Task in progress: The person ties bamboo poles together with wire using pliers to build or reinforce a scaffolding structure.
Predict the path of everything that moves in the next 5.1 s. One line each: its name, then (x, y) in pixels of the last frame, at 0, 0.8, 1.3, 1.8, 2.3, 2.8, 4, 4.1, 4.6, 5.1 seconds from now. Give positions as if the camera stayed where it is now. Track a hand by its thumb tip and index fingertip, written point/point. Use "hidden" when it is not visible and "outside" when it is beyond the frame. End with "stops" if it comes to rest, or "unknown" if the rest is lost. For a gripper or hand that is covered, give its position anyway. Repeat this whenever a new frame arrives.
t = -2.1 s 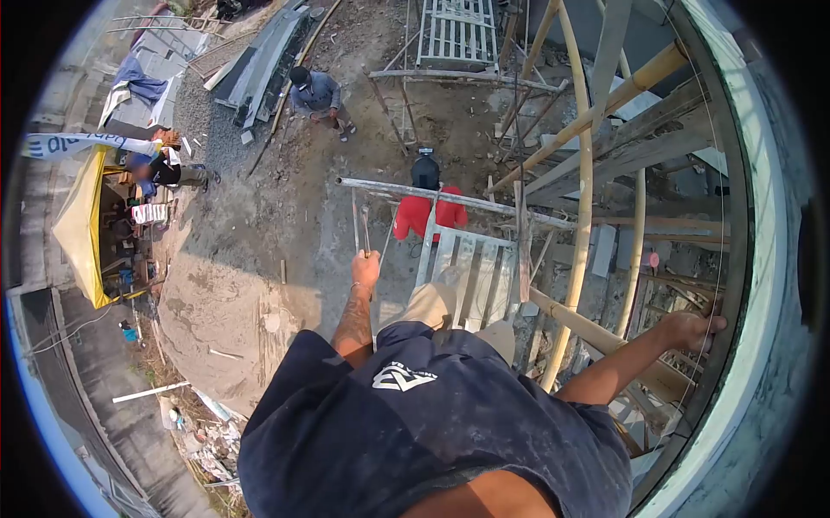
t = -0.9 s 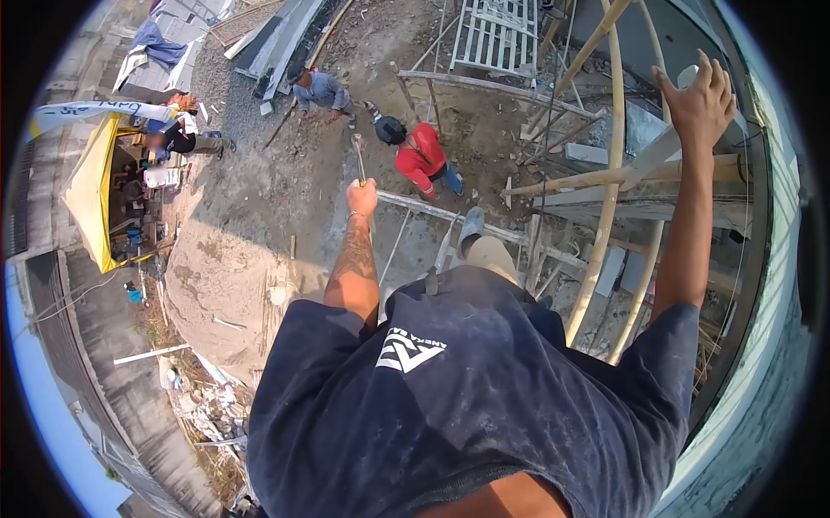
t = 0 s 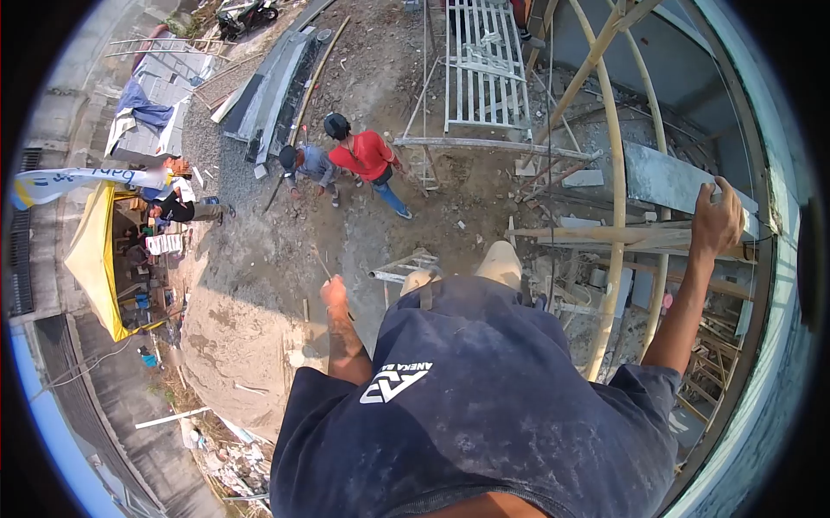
metal pliers: (323, 265) (412, 81) (470, 5) outside outside outside outside (490, 4) (495, 29) (486, 10)
left hand: (338, 280)/(344, 285) (403, 93)/(397, 102) (470, 19)/(462, 24) (466, 4)/(458, 9) outside outside (478, 9)/(475, 7) (480, 13)/(479, 11) (486, 35)/(487, 29) (508, 29)/(504, 28)
right hand: (715, 187)/(720, 179) (708, 173)/(728, 177) (605, 140)/(614, 151) (603, 125)/(607, 134) outside outside (520, 31)/(523, 35) (511, 32)/(517, 37) (495, 33)/(507, 41) (499, 42)/(507, 47)

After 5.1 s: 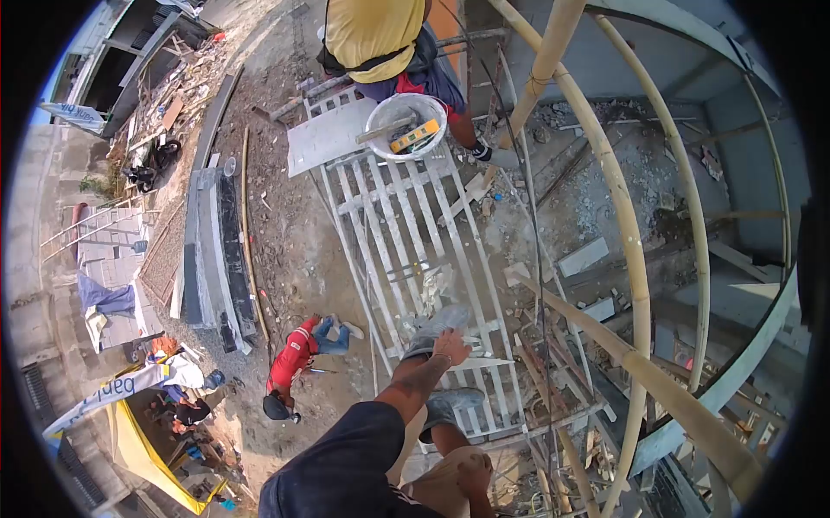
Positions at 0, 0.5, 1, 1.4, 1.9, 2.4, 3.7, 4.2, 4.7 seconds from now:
left hand: (468, 346)/(459, 331) (420, 373)/(407, 358) unknown
right hand: (460, 465)/(474, 456) (508, 490)/(508, 487) outside/(425, 511) outside outside outside unknown

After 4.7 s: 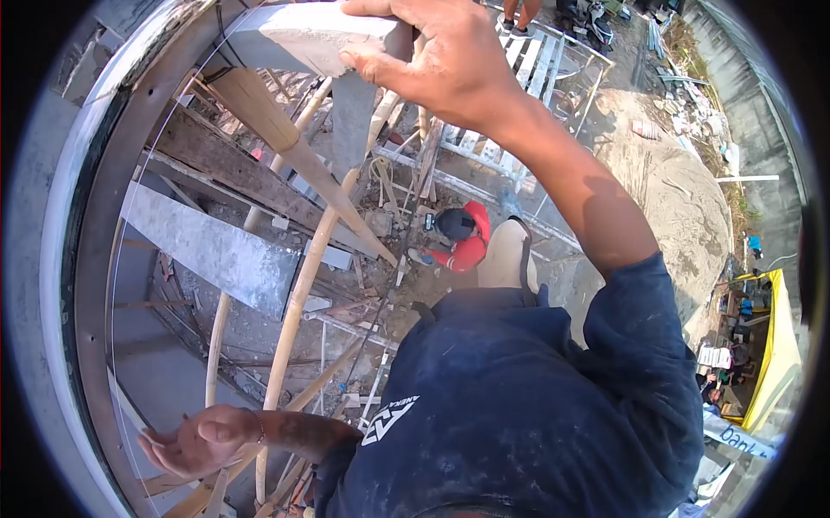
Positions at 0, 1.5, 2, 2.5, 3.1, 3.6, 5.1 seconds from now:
thin tie wire: hidden (478, 121) hidden hidden (470, 82) (505, 94) hidden

